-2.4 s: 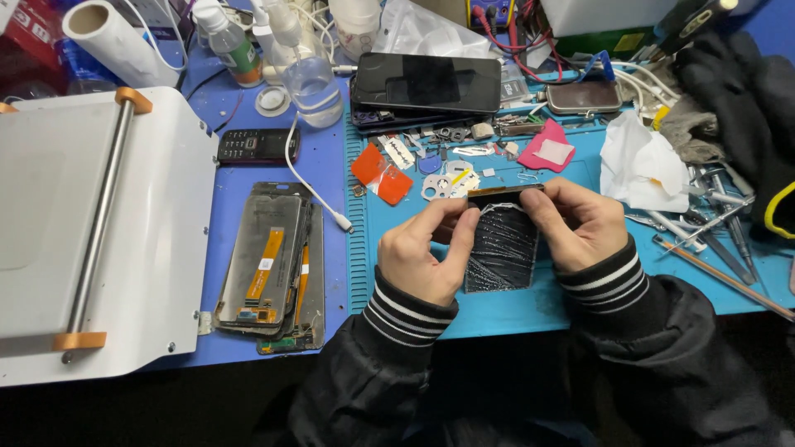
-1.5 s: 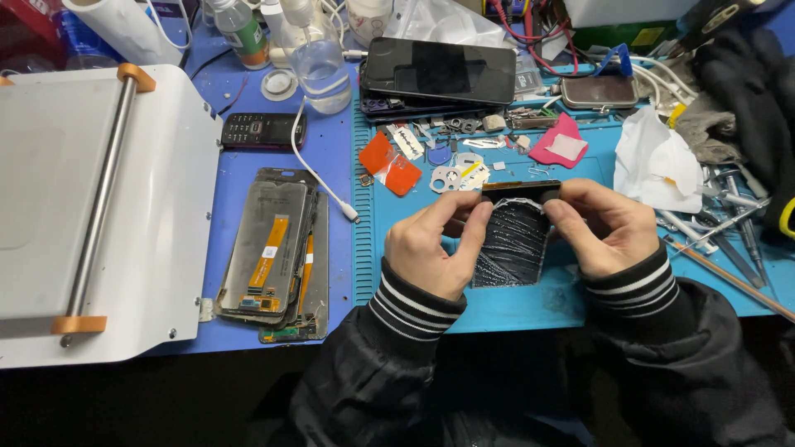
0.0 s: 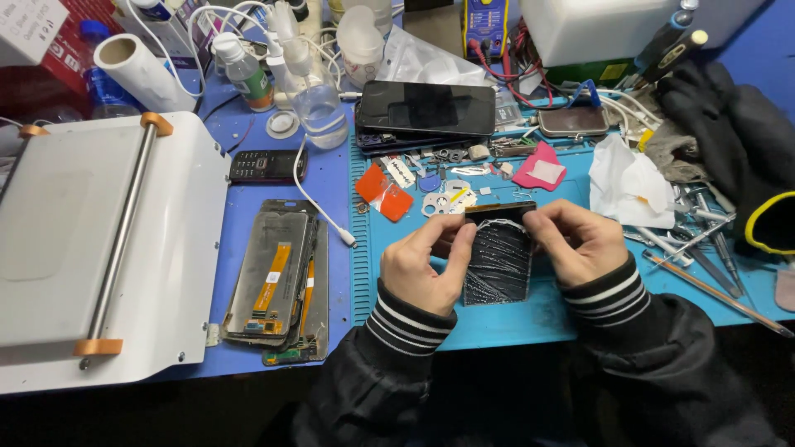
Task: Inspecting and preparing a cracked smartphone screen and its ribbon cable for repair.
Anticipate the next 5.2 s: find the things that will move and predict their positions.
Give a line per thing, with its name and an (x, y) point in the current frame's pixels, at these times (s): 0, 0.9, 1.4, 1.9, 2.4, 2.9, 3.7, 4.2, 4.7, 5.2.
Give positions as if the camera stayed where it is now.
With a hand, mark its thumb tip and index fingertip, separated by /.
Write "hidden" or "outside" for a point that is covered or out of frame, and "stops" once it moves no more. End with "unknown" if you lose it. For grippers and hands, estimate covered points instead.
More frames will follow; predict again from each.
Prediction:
right hand: (535, 212)/(525, 227) (525, 242)/(523, 229) (535, 227)/(530, 219) (531, 222)/(525, 225) (529, 216)/(524, 223) (544, 215)/(531, 216) (515, 214)/(517, 218) (508, 214)/(503, 217) (519, 226)/(515, 221) (516, 230)/(513, 226)

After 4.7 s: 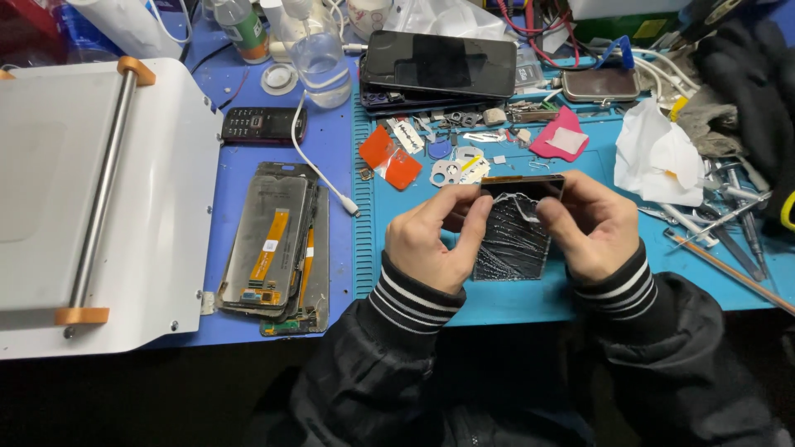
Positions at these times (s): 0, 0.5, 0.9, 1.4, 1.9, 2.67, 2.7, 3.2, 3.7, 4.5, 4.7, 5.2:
right hand: (539, 199)/(534, 194) (534, 203)/(532, 199) (530, 204)/(530, 201) (514, 195)/(525, 201) (512, 192)/(517, 194) (507, 212)/(516, 196) (513, 210)/(520, 198) (504, 202)/(514, 197) (503, 202)/(515, 198) (510, 190)/(520, 201) (500, 203)/(516, 203) (509, 193)/(517, 195)

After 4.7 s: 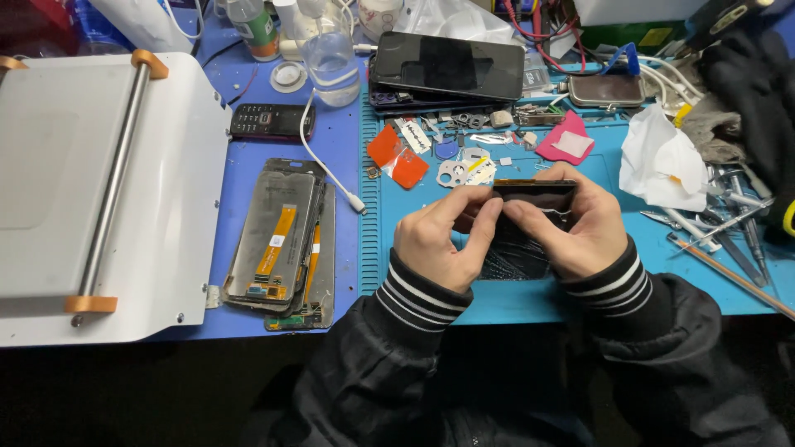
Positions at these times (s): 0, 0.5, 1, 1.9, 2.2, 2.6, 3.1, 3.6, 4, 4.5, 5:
right hand: (508, 203)/(524, 203) (517, 193)/(525, 195) (530, 193)/(535, 210) (526, 215)/(533, 220) (533, 194)/(538, 212) (533, 213)/(531, 210) (537, 211)/(528, 205) (541, 212)/(540, 215) (540, 202)/(542, 210) (552, 198)/(558, 205) (554, 197)/(563, 217)

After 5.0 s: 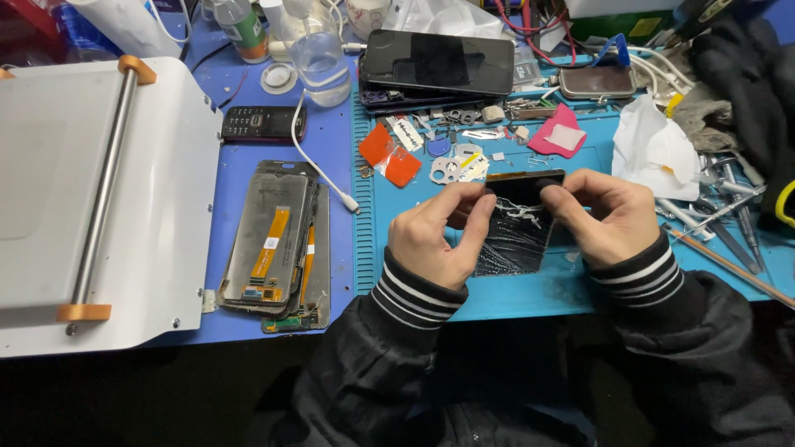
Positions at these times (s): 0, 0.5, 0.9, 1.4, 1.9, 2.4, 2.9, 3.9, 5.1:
left hand: (490, 202)/(486, 202) (488, 201)/(484, 201) (489, 200)/(487, 201) (491, 198)/(488, 200) (494, 199)/(494, 202) (495, 199)/(494, 200) (493, 204)/(490, 205) (483, 197)/(488, 204) (508, 198)/(492, 208)
right hand: (547, 190)/(557, 210) (556, 201)/(556, 203) (552, 205)/(559, 207) (556, 208)/(557, 207) (552, 208)/(554, 224) (555, 216)/(548, 223) (539, 205)/(545, 198) (522, 208)/(523, 189) (522, 207)/(521, 189)

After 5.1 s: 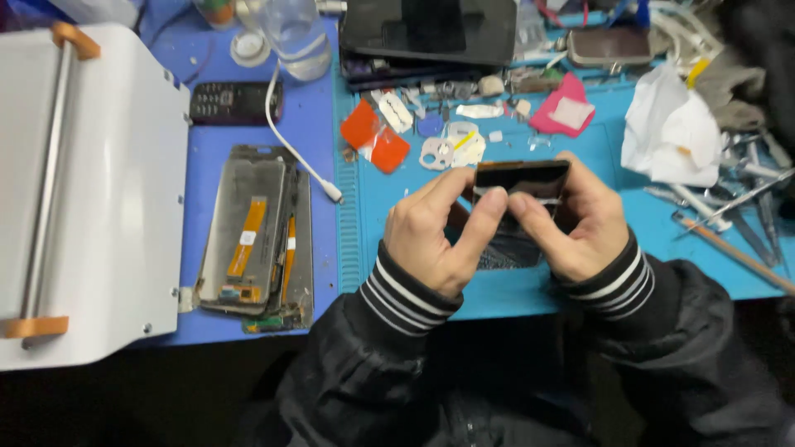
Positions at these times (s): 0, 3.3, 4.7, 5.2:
cracked black smartphone screen: (514, 215) (500, 197) (502, 205) (502, 207)
left hand: (498, 196)/(482, 204) (477, 179)/(467, 195) (485, 186)/(470, 195) (481, 175)/(469, 197)
right hand: (516, 199)/(515, 179) (735, 27)/(671, 27) (524, 181)/(517, 181) (497, 199)/(513, 180)

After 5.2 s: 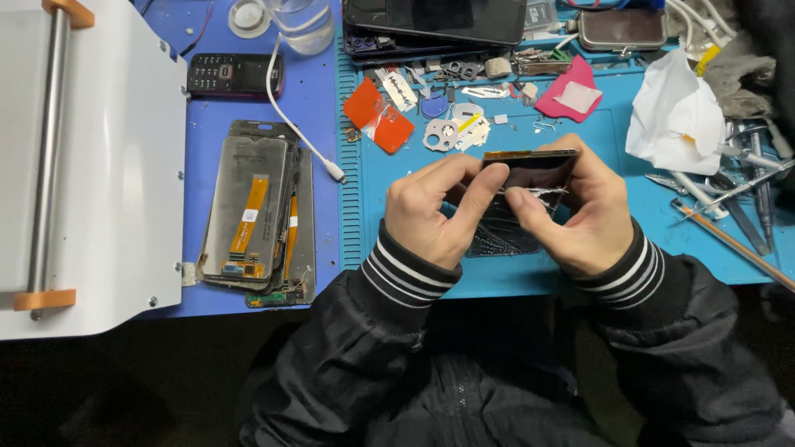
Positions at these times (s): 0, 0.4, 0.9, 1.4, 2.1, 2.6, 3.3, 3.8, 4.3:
cracked black smartphone screen: (518, 204) (520, 204) (523, 204) (526, 223) (526, 224) (528, 223) (525, 225) (520, 223) (516, 222)
left hand: (501, 171)/(485, 192) (482, 167)/(488, 188) (492, 183)/(497, 187) (485, 207)/(492, 205) (490, 212)/(488, 219) (496, 200)/(493, 209) (493, 201)/(493, 208) (475, 200)/(488, 208) (484, 202)/(489, 199)
right hand: (511, 193)/(529, 173) (511, 170)/(525, 173) (511, 174)/(531, 164) (520, 193)/(544, 167) (517, 183)/(535, 185) (525, 195)/(540, 191) (513, 201)/(528, 177) (500, 194)/(543, 160) (502, 181)/(540, 162)

